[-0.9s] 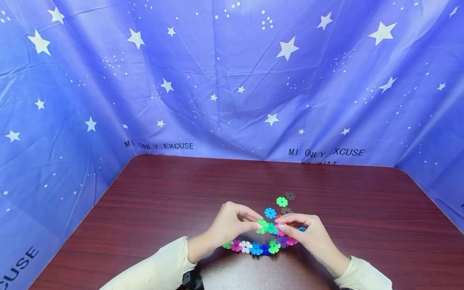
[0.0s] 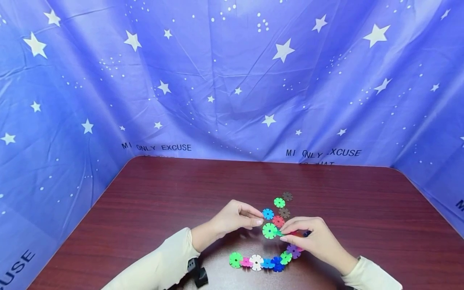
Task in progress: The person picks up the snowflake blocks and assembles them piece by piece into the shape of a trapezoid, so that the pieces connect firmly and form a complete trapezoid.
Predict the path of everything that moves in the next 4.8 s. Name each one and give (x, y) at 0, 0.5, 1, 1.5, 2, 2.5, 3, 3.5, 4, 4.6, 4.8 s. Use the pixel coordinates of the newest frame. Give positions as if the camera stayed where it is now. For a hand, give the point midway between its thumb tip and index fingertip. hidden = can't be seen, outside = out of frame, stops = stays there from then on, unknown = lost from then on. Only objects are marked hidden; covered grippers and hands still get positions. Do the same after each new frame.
multicolored snowflake block chain: (277, 263) (282, 269) (280, 272) (279, 272) (278, 267) (277, 269) (279, 271) (280, 273) (280, 274) (278, 273) (275, 276)
light blue snowflake block: (268, 214) (268, 214) (269, 214) (256, 217) (246, 223) (253, 230) (258, 231) stops
left hand: (266, 223) (270, 214) (273, 216) (264, 221) (252, 225) (258, 231) (262, 233) stops
right hand: (286, 239) (288, 243) (287, 243) (284, 242) (281, 237) (278, 237) (278, 238) (279, 238) (279, 239) (274, 236) (270, 238)

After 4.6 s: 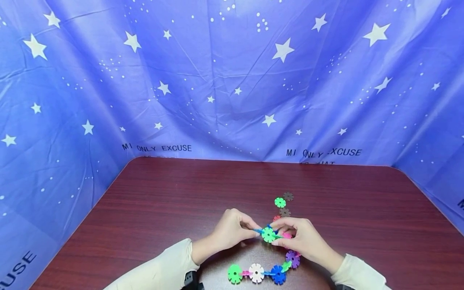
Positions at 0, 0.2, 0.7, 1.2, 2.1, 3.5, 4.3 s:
multicolored snowflake block chain: (278, 274) (276, 276) (279, 277) (284, 281) (301, 281) (291, 272) (289, 273)
green snowflake block: (269, 235) (270, 237) (271, 238) (276, 242) (289, 245) (280, 236) (278, 239)
light blue snowflake block: (260, 231) (260, 233) (261, 234) (266, 238) (278, 243) (269, 233) (269, 234)
dark blue snowflake block: (272, 228) (272, 228) (272, 228) (272, 228) (272, 231) (257, 231) (259, 233)
left hand: (264, 234) (265, 235) (266, 237) (271, 241) (277, 232) (263, 232) (265, 230)
right hand: (275, 236) (271, 239) (270, 242) (275, 246) (287, 249) (279, 239) (274, 238)

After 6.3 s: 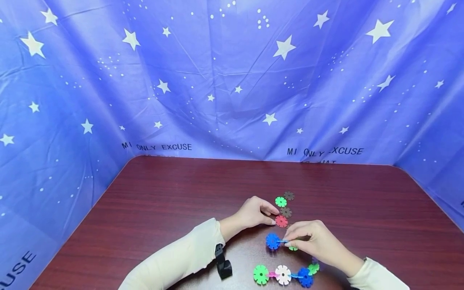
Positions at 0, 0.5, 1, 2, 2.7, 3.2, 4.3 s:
green snowflake block: (293, 246) (292, 246) (292, 247) (293, 240) (289, 237) stops
light blue snowflake block: (283, 242) (283, 242) (283, 242) (283, 236) (280, 234) stops
dark blue snowflake block: (273, 242) (272, 242) (272, 242) (273, 236) stops
red snowflake block: (281, 221) (282, 222) (283, 224) (260, 223) (256, 228) (257, 229) (262, 231)
left hand: (282, 220) (285, 222) (292, 227) (266, 225) (261, 231) (264, 232) (268, 232)
right hand: (289, 246) (288, 246) (288, 246) (288, 240) (285, 238) (282, 237) (282, 236)

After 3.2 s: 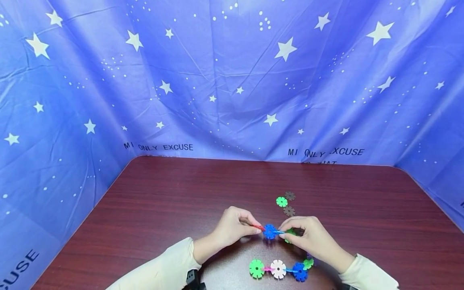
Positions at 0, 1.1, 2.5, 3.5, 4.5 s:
red snowflake block: (259, 228) (264, 230) stops
green snowflake block: (281, 201) (281, 201) (281, 201) (279, 203) (259, 215)
left hand: (265, 231) (269, 232) (286, 196) (287, 205) (265, 213)

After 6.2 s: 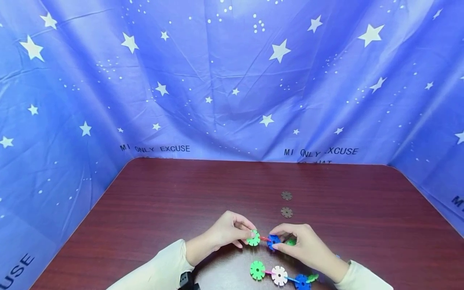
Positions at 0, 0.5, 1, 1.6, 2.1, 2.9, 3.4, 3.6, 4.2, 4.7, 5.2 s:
multicolored snowflake block chain: (302, 283) (301, 285) (297, 287) (299, 286) (307, 287) (311, 288) (312, 286) (314, 286) (319, 276) (290, 279) (267, 278)
green snowflake block: (291, 242) hidden hidden hidden hidden hidden hidden hidden (312, 258) (297, 263) (281, 269)
light blue snowflake block: hidden hidden hidden hidden hidden hidden hidden hidden hidden (291, 251) (279, 257)
dark blue snowflake block: (274, 242) (277, 245) hidden hidden (281, 246) (285, 253) (284, 252) (286, 249) (293, 243) (285, 241) (276, 245)
red snowflake block: (265, 239) (262, 242) (261, 244) (261, 244) (269, 245) (274, 249) (274, 249) (277, 245) (284, 233) (280, 229) (274, 231)
green snowflake block: (253, 238) (251, 242) (249, 245) (251, 245) (259, 244) (263, 249) (263, 248) (266, 244) (275, 230) (274, 223) (272, 224)
brown snowflake block: hidden hidden (294, 229) (294, 229) (294, 229) (294, 229) (290, 227) (283, 227) (262, 218) (262, 226) (264, 233)
left hand: (259, 236) (256, 241) (254, 243) (257, 242) (265, 223) (298, 231) (297, 232) (291, 230) (267, 222) (266, 229) (265, 234)
right hand: (274, 242) (261, 248) (259, 250) (261, 248) (269, 249) (275, 255) (275, 253) (278, 250) (286, 238) (283, 230) (279, 230)

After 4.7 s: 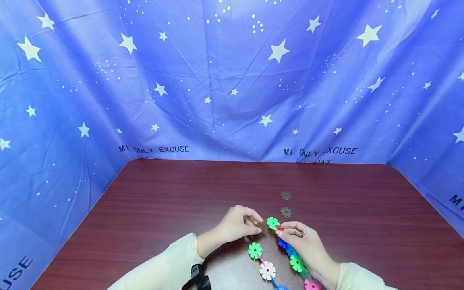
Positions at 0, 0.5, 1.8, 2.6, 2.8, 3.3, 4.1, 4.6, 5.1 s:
multicolored snowflake block chain: (290, 279) (267, 278) (247, 271) (243, 271) (243, 271) (242, 271) (243, 271) (248, 272) (250, 272)
green snowflake block: (297, 263) (281, 269) (261, 272) (257, 274) (257, 273) (255, 274) (257, 276) (261, 282) (263, 281)
light blue snowflake block: (291, 251) (278, 257) (264, 261) (260, 263) (260, 262) (260, 263) (262, 267) (267, 273) (269, 273)
dark blue snowflake block: (284, 241) (276, 245) (267, 250) (265, 253) (265, 252) (264, 252) (266, 256) (271, 264) (273, 263)
red snowflake block: (279, 229) (274, 231) (270, 239) (269, 242) (269, 242) (269, 243) (272, 246) (276, 252) (278, 253)
green snowflake block: (273, 223) (271, 224) (272, 229) (273, 233) (273, 233) (273, 234) (275, 237) (279, 244) (281, 243)
brown snowflake block: (262, 226) (264, 233) (262, 233) (262, 234) (263, 234) (265, 236) (266, 240) (269, 246) (271, 246)
left hand: (265, 230) (265, 235) (264, 236) (264, 238) (265, 239) (268, 239) (270, 230) (285, 209) (291, 212)
right hand: (282, 230) (279, 230) (276, 228) (278, 233) (279, 233) (279, 235) (278, 236) (280, 241) (284, 241)

